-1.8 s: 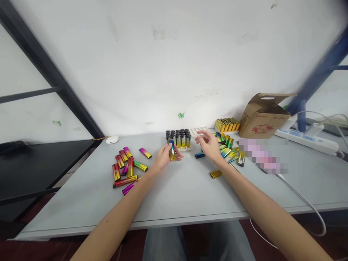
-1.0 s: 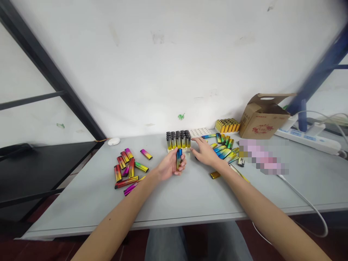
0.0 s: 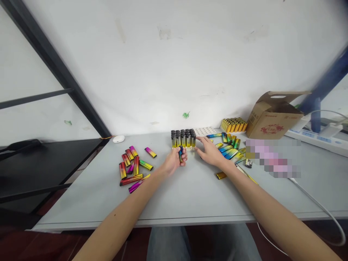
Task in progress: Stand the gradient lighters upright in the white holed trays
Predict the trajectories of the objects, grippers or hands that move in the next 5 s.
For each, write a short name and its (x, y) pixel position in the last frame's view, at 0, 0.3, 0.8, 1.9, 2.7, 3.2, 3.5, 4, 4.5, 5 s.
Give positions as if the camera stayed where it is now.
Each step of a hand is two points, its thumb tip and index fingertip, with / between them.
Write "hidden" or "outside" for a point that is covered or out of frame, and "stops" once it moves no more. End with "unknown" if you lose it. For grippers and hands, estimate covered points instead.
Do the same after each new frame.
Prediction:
blue-gold gradient lighter: (181, 154) (180, 154) (178, 154) (164, 141) (171, 142) (171, 143) (170, 143) (172, 142) (176, 145) (176, 142)
blue-gold gradient lighter: hidden hidden hidden hidden (206, 154) (206, 154) (203, 151) (198, 152) (197, 146) (191, 150)
left hand: (181, 149)/(183, 153) (180, 149)/(181, 152) (178, 147)/(181, 152) (172, 142)/(169, 139) (176, 144)/(169, 141) (175, 145)/(171, 142) (173, 145)/(170, 143) (173, 146)/(171, 140) (173, 144)/(166, 135) (196, 157)/(196, 155)
right hand: (196, 148)/(195, 138) (197, 147)/(195, 138) (196, 148)/(195, 139) (196, 145)/(195, 141) (201, 152)/(201, 154) (202, 159)/(200, 156) (199, 155)/(198, 153) (194, 156)/(192, 151) (195, 143)/(197, 140) (189, 149)/(192, 148)

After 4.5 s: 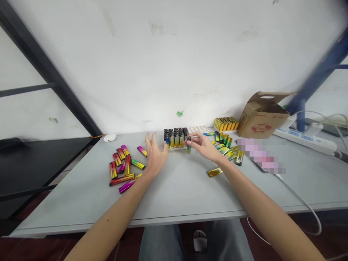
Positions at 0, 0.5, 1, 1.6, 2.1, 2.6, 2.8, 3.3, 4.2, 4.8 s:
blue-gold gradient lighter: (189, 145) (183, 149) (176, 149) (171, 150) (173, 153) (171, 152) (172, 151) (173, 153) (170, 146) (179, 149)
left hand: (165, 143)/(159, 133) (188, 156)/(188, 154) (181, 147)/(181, 152) (168, 138)/(174, 153) (173, 143)/(174, 155) (173, 144)/(173, 154) (172, 146)/(173, 154) (174, 147)/(175, 154) (176, 143)/(175, 149) (183, 149)/(185, 156)
right hand: (188, 142)/(190, 139) (181, 148)/(184, 147) (208, 124)/(187, 130) (209, 125)/(191, 130) (209, 128)/(195, 128) (209, 128)/(195, 128) (208, 128)/(196, 129) (207, 130)/(197, 131) (203, 129)/(194, 133) (182, 150)/(179, 148)

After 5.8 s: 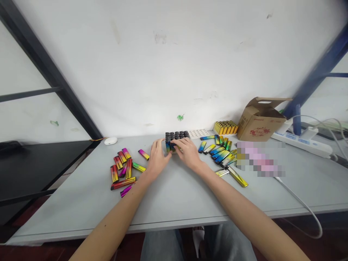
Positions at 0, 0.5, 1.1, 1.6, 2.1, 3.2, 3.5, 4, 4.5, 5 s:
blue-gold gradient lighter: (202, 147) (198, 150) (195, 153) (189, 158) (181, 151) (171, 153) (173, 156) stops
left hand: (170, 151)/(166, 139) (170, 151)/(169, 138) (171, 151)/(169, 139) (168, 148)/(167, 139) (181, 152)/(179, 149) (168, 143)/(171, 153) (172, 147)/(174, 155) (174, 145)/(178, 155) (175, 147)/(177, 156) (174, 149)/(176, 154)
right hand: (177, 146)/(170, 142) (190, 140)/(187, 129) (203, 153)/(192, 151) (192, 160)/(188, 157) (182, 158)/(181, 153) (210, 128)/(191, 133) (210, 128)/(192, 133) (210, 129)/(193, 132) (206, 135)/(196, 131) (204, 135)/(193, 132)

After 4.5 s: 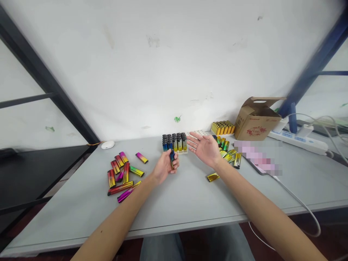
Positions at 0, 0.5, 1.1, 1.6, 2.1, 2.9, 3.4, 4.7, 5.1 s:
blue-gold gradient lighter: (172, 159) (171, 159) (171, 159) (173, 161) (176, 158) (180, 150) (176, 148) stops
left hand: (171, 150)/(174, 159) (171, 151)/(173, 157) (172, 154)/(174, 157) (173, 149)/(177, 158) (180, 153)/(186, 157) (183, 158)/(183, 162) (179, 158)/(181, 162) (172, 155)/(172, 141) (171, 155)/(171, 145)
right hand: (202, 136)/(192, 133) (200, 137)/(190, 134) (199, 137)/(190, 135) (200, 135)/(190, 135) (191, 141)/(185, 140) (183, 148)/(182, 144) (177, 149)/(176, 147) (198, 137)/(196, 134) (199, 147)/(200, 138)

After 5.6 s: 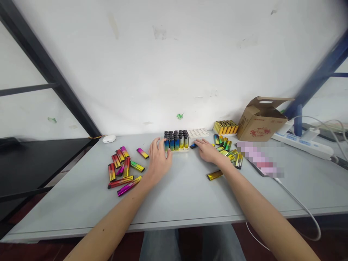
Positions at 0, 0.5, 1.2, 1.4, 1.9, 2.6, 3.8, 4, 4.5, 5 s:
blue-gold gradient lighter: (196, 145) (195, 145) (197, 140) (194, 141) (195, 143) (197, 144) (169, 148) (168, 150) (169, 154) (170, 153)
left hand: (168, 149)/(167, 140) (168, 149)/(165, 138) (168, 149)/(166, 138) (168, 148)/(166, 138) (168, 147)/(165, 138) (170, 148)/(169, 140) (174, 149)/(178, 144) (167, 142)/(173, 149) (170, 145)/(172, 153) (171, 146)/(173, 153)
right hand: (201, 148)/(193, 141) (199, 147)/(196, 144) (195, 139)/(193, 139) (195, 136)/(186, 141) (193, 136)/(190, 139) (198, 134)/(199, 145) (194, 134)/(184, 142) stops

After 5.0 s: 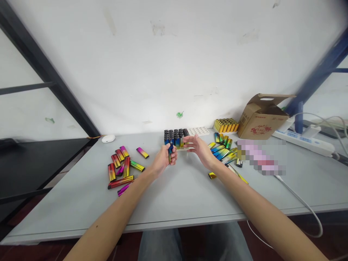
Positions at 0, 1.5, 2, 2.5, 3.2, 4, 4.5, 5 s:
blue-gold gradient lighter: (170, 152) (181, 153) (186, 142) (182, 143) stops
blue-gold gradient lighter: hidden (216, 149) (216, 149) (216, 149) hidden hidden (188, 155) (184, 158)
left hand: (171, 145)/(173, 152) (186, 153)/(189, 156) (175, 147)/(173, 147) (177, 151)/(178, 145) (181, 152)/(181, 138) (173, 149)/(170, 138) (165, 147)/(163, 135) (164, 145)/(161, 135)
right hand: (194, 133)/(184, 140) (183, 151)/(180, 146) (187, 142)/(188, 138) (184, 145)/(183, 141) (195, 142)/(191, 138) (199, 148)/(196, 144) (194, 157)/(184, 155) (186, 160)/(179, 155)

